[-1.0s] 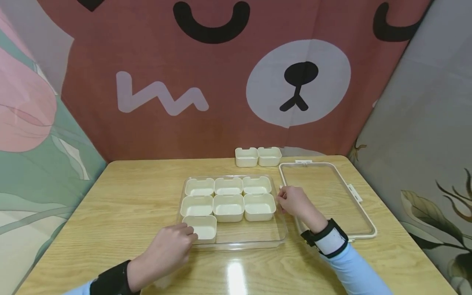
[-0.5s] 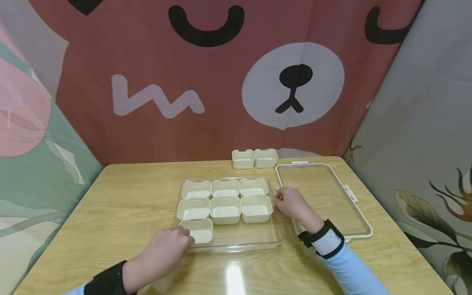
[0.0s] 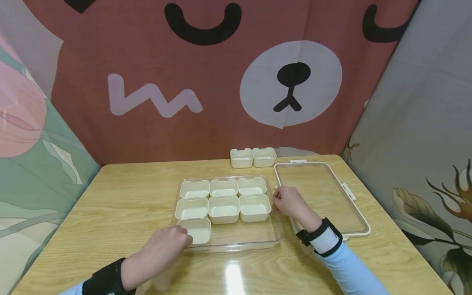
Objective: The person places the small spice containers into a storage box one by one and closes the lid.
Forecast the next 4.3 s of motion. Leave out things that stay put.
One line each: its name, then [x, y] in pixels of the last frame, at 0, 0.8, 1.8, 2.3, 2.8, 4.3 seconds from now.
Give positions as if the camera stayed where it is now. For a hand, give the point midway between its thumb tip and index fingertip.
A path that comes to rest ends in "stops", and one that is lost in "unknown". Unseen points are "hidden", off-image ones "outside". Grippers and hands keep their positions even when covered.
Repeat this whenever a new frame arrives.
left hand: [183, 246] [179, 245] [192, 228] [207, 198] [218, 174] [237, 156]

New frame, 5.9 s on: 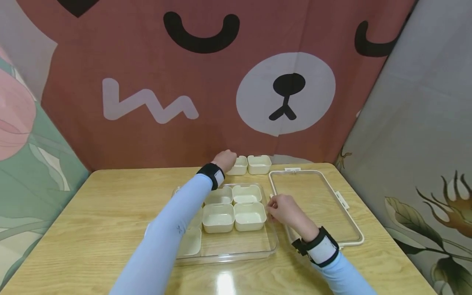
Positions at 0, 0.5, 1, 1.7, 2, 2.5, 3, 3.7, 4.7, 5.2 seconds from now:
small cream spice container: [237, 166] [239, 161] [242, 157] [241, 161] [238, 162] [232, 172] [228, 187] [221, 215] [221, 237] [221, 238]
left hand: [234, 165] [236, 157] [236, 157] [233, 165] [226, 169] [220, 180] [214, 196] [201, 226] [200, 252] [202, 253]

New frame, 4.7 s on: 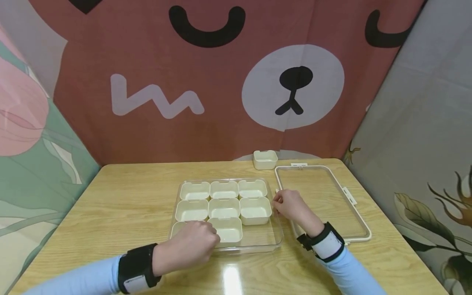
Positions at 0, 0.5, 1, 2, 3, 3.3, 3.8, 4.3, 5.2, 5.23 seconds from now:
left hand: [206, 246] [207, 247] [209, 246] [212, 245] [212, 241] [213, 241] [226, 222] [240, 194] [250, 167] [250, 166]

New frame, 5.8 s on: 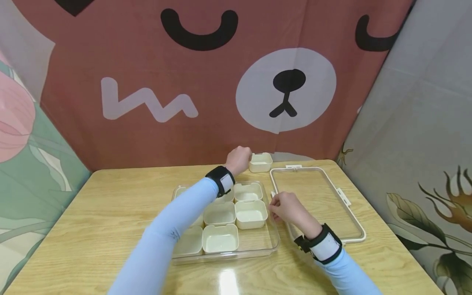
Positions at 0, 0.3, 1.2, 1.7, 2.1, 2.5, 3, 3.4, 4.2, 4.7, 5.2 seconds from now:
small cream spice container: [260, 162] [260, 162] [262, 163] [262, 163] [263, 163] [263, 161] [263, 157] [263, 156] [260, 163] [256, 179] [250, 192]
left hand: [247, 161] [252, 162] [256, 163] [259, 161] [259, 162] [260, 156] [260, 155] [258, 155] [250, 167] [245, 183] [235, 197]

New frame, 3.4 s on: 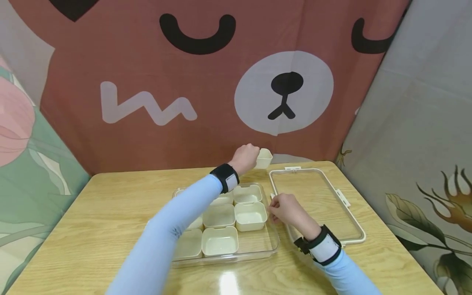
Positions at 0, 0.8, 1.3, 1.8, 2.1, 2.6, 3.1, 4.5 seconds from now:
small cream spice container: [262, 158] [258, 165] [255, 181] [249, 194] [250, 207] [254, 222] [257, 232] [258, 237]
left hand: [256, 157] [248, 168] [244, 185] [234, 199] [233, 212] [236, 230] [239, 240] [244, 251]

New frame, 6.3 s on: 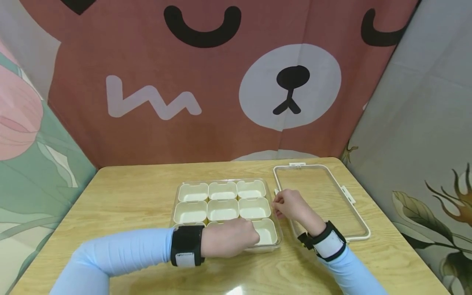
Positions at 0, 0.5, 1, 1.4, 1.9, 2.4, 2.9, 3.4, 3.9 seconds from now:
left hand: [247, 244] [247, 244] [246, 245] [243, 246] [241, 228] [211, 201] [193, 199] [178, 202] [176, 206]
right hand: [274, 207] [275, 207] [274, 207] [276, 207] [279, 195] [286, 185] [287, 185] [299, 184] [313, 184]

